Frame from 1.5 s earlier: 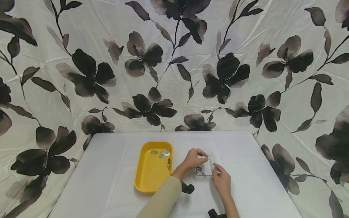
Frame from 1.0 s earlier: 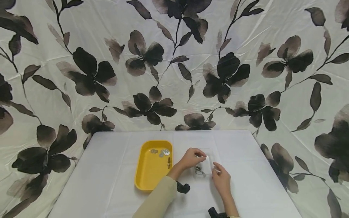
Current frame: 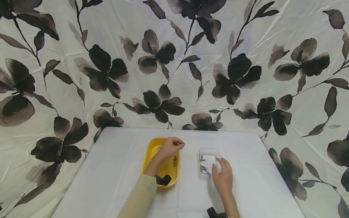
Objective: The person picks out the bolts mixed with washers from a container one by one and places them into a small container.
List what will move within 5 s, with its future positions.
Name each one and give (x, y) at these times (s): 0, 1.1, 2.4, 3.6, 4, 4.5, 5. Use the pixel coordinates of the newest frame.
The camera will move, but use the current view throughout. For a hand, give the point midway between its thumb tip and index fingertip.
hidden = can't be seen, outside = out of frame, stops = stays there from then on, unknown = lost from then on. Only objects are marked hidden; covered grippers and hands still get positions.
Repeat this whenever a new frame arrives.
small metal bolt: (175, 158) (175, 158) (174, 156) (173, 152) (174, 151) (184, 146) (194, 146)
left hand: (179, 144) (167, 153) (168, 155) (167, 152) (169, 150) (177, 146) (187, 147)
right hand: (209, 160) (172, 166) (170, 169) (170, 169) (170, 168) (184, 160) (204, 156)

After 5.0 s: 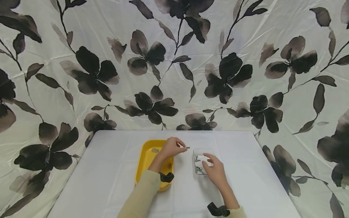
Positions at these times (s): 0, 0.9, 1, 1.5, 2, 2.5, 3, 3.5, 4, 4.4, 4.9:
small metal bolt: (188, 147) (199, 150) (201, 151) (205, 152) (208, 154) (203, 167) stops
left hand: (181, 148) (193, 151) (194, 151) (198, 153) (201, 154) (201, 156) (199, 157) (194, 156) (180, 154) (167, 151) (164, 154)
right hand: (198, 157) (210, 161) (210, 162) (208, 164) (208, 164) (208, 164) (208, 165) (209, 164) (191, 161) (174, 162) (168, 167)

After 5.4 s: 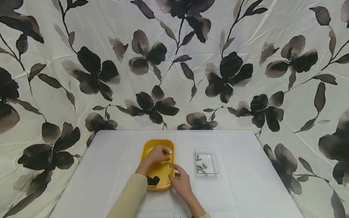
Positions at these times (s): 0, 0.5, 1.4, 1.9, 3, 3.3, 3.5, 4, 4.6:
small metal bolt: (170, 165) (171, 165) (168, 161) (168, 161) (176, 148) (185, 147) (190, 148) (199, 148) (205, 152)
left hand: (165, 156) (167, 160) (164, 161) (163, 160) (171, 148) (179, 147) (184, 148) (193, 149) (199, 152)
right hand: (165, 168) (165, 170) (166, 171) (166, 171) (191, 157) (202, 157) (208, 158) (210, 162) (209, 165)

